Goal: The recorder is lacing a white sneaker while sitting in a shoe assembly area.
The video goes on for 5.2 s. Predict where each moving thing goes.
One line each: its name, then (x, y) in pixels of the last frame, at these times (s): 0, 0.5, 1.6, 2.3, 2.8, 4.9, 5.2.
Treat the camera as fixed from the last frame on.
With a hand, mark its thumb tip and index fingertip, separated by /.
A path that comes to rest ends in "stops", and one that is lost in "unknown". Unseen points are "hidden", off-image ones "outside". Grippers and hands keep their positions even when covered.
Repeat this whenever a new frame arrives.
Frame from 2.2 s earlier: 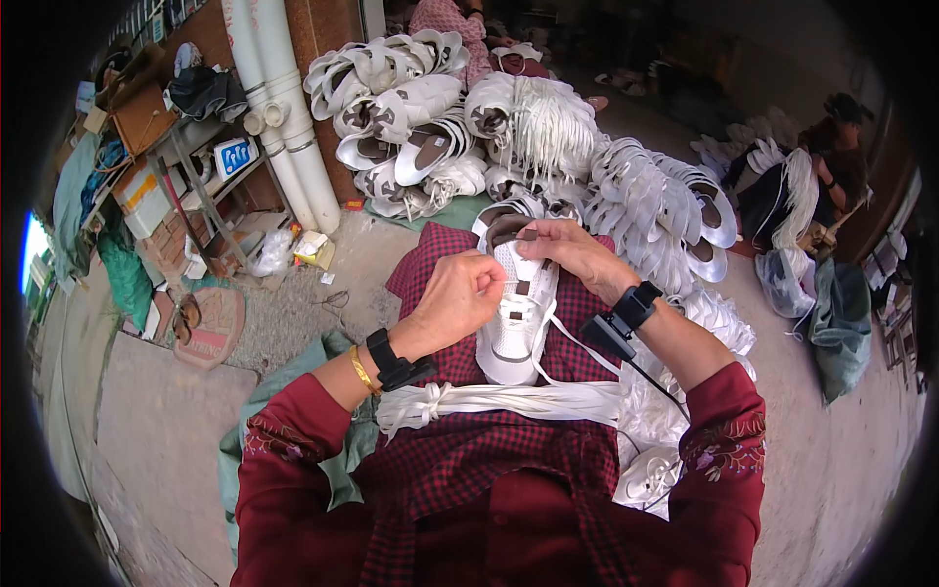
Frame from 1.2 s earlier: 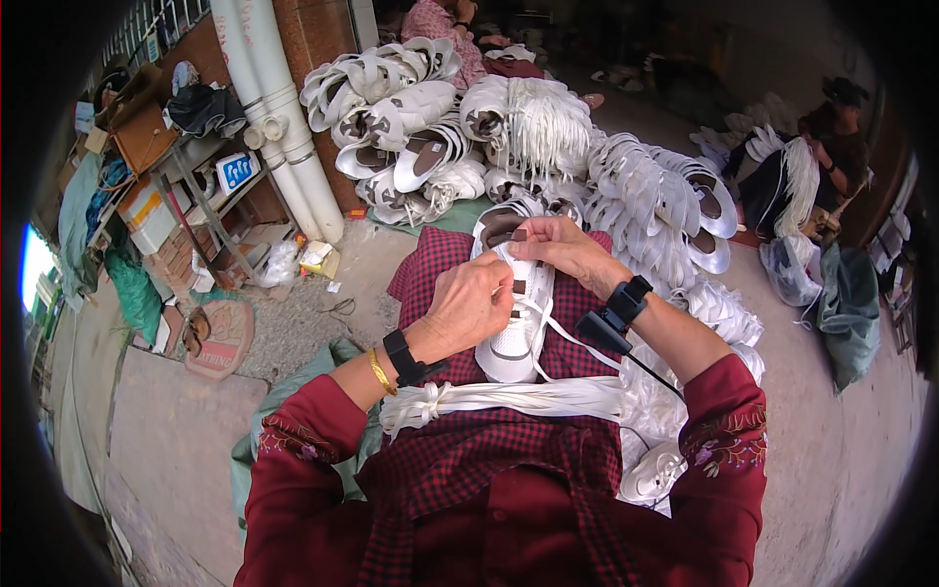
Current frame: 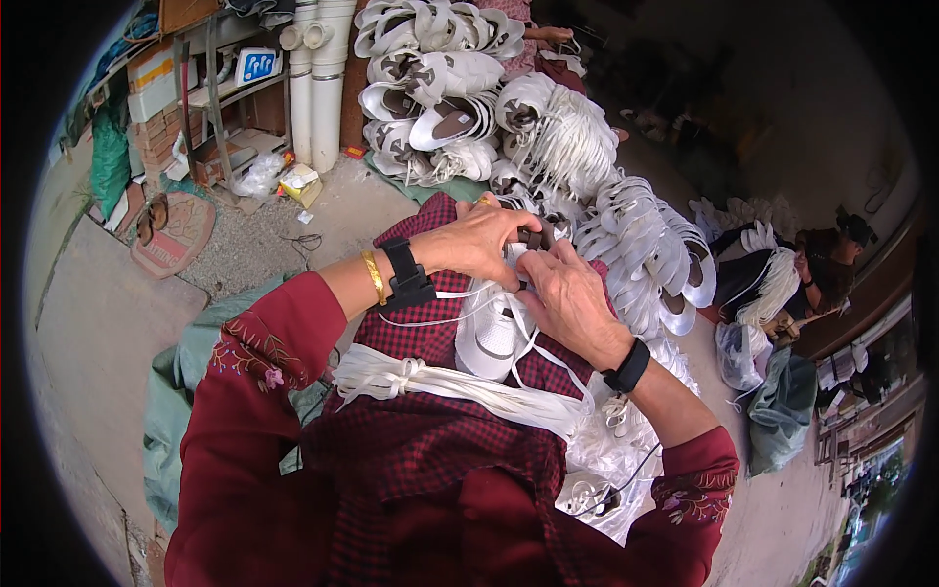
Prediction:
white shoelace: (511, 308) (512, 297) (525, 314) (513, 293) (499, 276) (504, 290) (509, 301)
left hand: (510, 281)/(540, 222) (514, 270)/(519, 234) (516, 291)/(522, 290) (477, 253)/(476, 249) (474, 243)/(476, 240) (508, 272)/(542, 230) (501, 272)/(520, 248)
right hand: (528, 291)/(525, 267) (572, 281)/(579, 270) (548, 309)/(551, 310) (557, 309)/(542, 277) (506, 269)/(502, 265) (520, 296)/(533, 283) (542, 263)/(556, 235)

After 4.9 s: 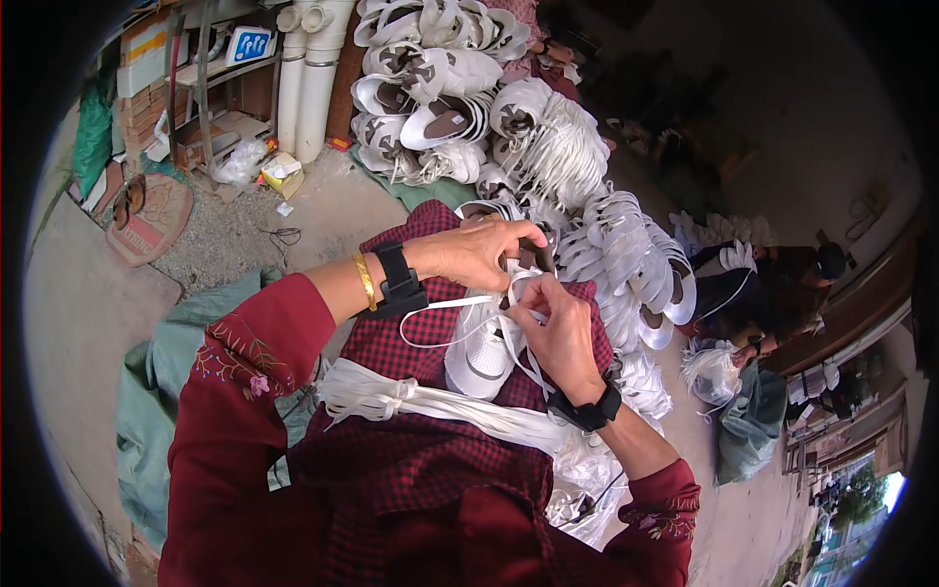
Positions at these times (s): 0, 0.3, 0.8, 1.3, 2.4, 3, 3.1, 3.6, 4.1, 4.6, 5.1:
white shoelace: (499, 304) (504, 316) (504, 324) (498, 323) (462, 296) (507, 302) (510, 303) (501, 318) (508, 316) (497, 308) (494, 298)
left hand: (503, 286)/(538, 244) (497, 285)/(517, 262) (482, 294)/(473, 291) (479, 300)/(483, 303) (273, 146)/(272, 144) (484, 277)/(492, 253) (494, 275)/(500, 253) (455, 319)/(460, 307) (478, 298)/(495, 285) (461, 268)/(447, 266) (423, 210)/(411, 207)
right hand: (513, 311)/(527, 298) (539, 279)/(555, 252) (516, 319)/(516, 256) (513, 321)/(515, 254) (551, 285)/(524, 257) (646, 293)/(637, 302) (677, 312)/(673, 319) (539, 344)/(532, 325) (533, 352)/(541, 341) (534, 342)/(535, 326) (546, 316)/(537, 293)

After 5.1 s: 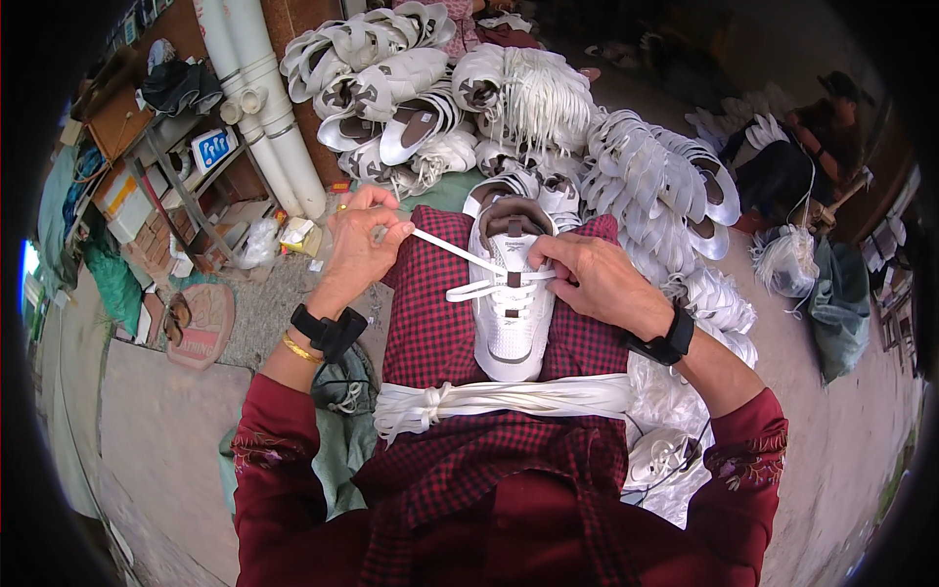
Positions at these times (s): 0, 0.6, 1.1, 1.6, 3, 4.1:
white shoelace: (505, 282) (503, 292) (518, 290) (528, 280) (515, 289) (515, 289)
left hand: (406, 227)/(394, 229) (468, 306)/(455, 297) (492, 312)/(459, 306) (488, 261)/(486, 237) (452, 281)/(465, 265) (208, 276)/(208, 264)
right hand: (565, 279)/(544, 260) (538, 284)/(534, 274) (574, 270)/(585, 268) (623, 245)/(626, 229) (566, 290)/(566, 274) (809, 257)/(810, 249)

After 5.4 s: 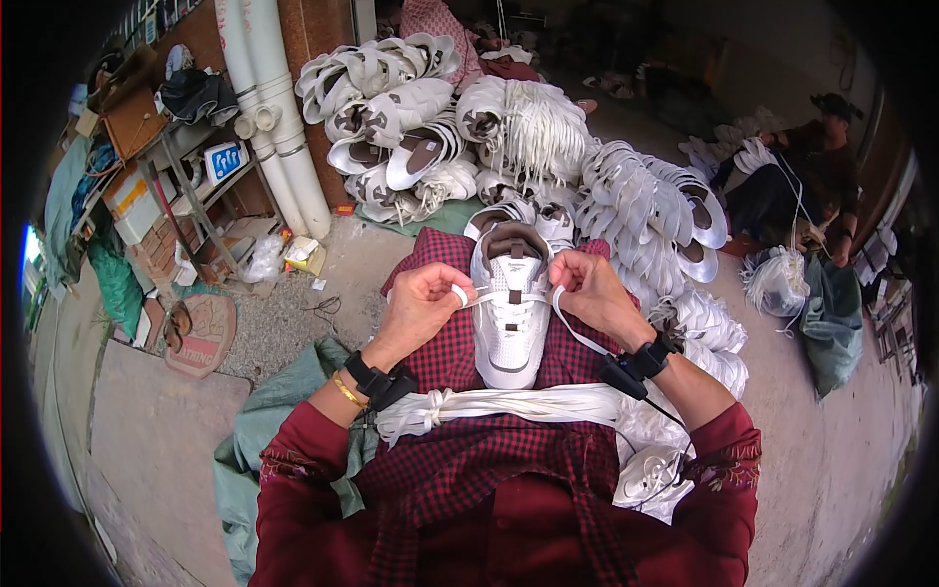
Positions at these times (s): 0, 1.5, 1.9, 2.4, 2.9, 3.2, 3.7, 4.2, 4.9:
left hand: (467, 291)/(468, 287) (435, 252)/(444, 250) (448, 271)/(456, 266) (455, 264)/(470, 259) (471, 285)/(465, 290) (465, 277)/(468, 269) (507, 277)/(508, 270) (517, 285)/(516, 280) (313, 240)/(313, 237)
right hand: (554, 299)/(554, 288) (572, 252)/(571, 245) (670, 270)/(676, 265) (660, 286)/(665, 280) (672, 273)/(678, 268) (656, 272)/(654, 258) (541, 296)/(540, 264) (536, 308)/(536, 278) (552, 297)/(533, 261)

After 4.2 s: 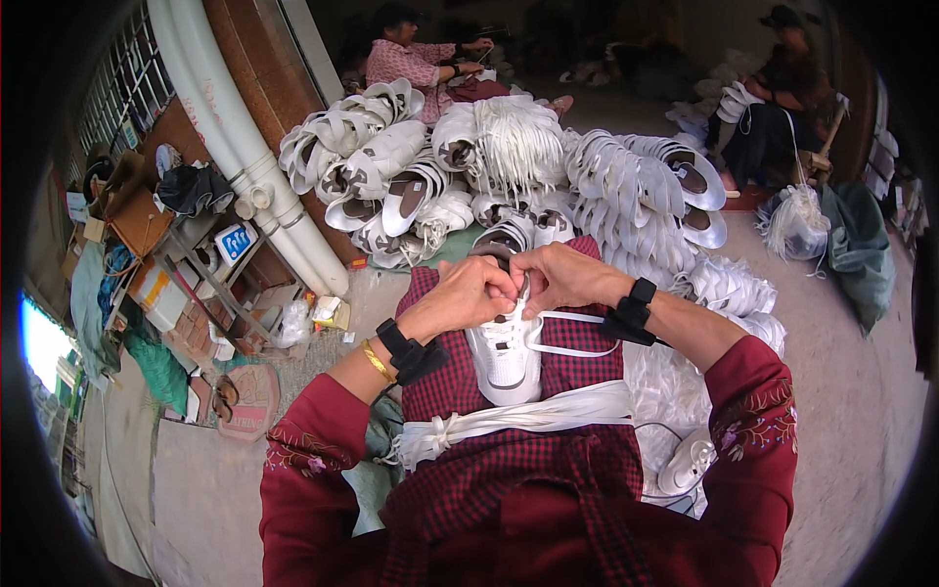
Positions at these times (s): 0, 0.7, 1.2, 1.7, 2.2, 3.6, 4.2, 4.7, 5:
white shoelace: (516, 324) (501, 305) (490, 309) (496, 305) (500, 307) (517, 311) stops
left hand: (505, 303)/(505, 298) (320, 301)/(319, 298) (381, 305)/(377, 301) (461, 304)/(461, 278) (433, 303)/(435, 299) (493, 287)/(502, 281) (500, 289)/(506, 287) (509, 291)/(517, 286) (499, 287)/(505, 286)
right hand: (528, 321)/(523, 292) (542, 307)/(516, 277) (509, 285)/(507, 276) (534, 272)/(542, 270) (572, 281)/(569, 271) (535, 292)/(538, 290) (536, 289)/(541, 283) (533, 293)/(532, 281) (530, 297)/(523, 276)

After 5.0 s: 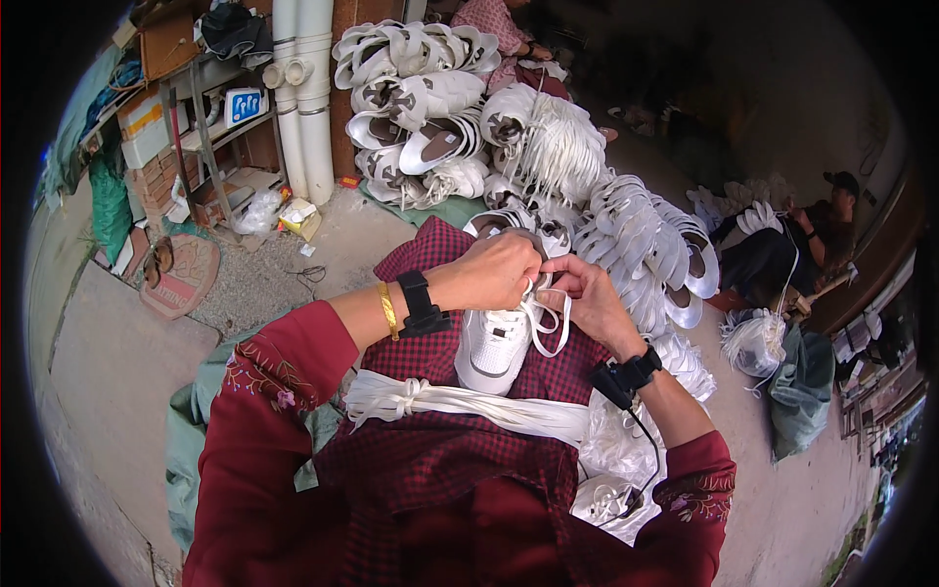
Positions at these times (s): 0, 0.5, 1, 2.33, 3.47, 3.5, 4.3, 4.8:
white shoelace: (528, 305) (511, 298) (511, 295) (505, 298) (518, 295) (519, 298) (503, 300) (503, 300)
left hand: (517, 275)/(522, 277) (433, 237)/(439, 237) (455, 251)/(460, 245) (484, 276)/(489, 271) (494, 298)/(494, 247) (497, 304)/(500, 245) (392, 233)/(396, 223) unknown
right hand: (540, 297)/(541, 275) (554, 296)/(544, 287) (561, 278)/(552, 271) (519, 280)/(511, 261) (554, 306)/(560, 299) (554, 305)/(559, 297) (498, 290)/(499, 255) (514, 281)/(508, 252)

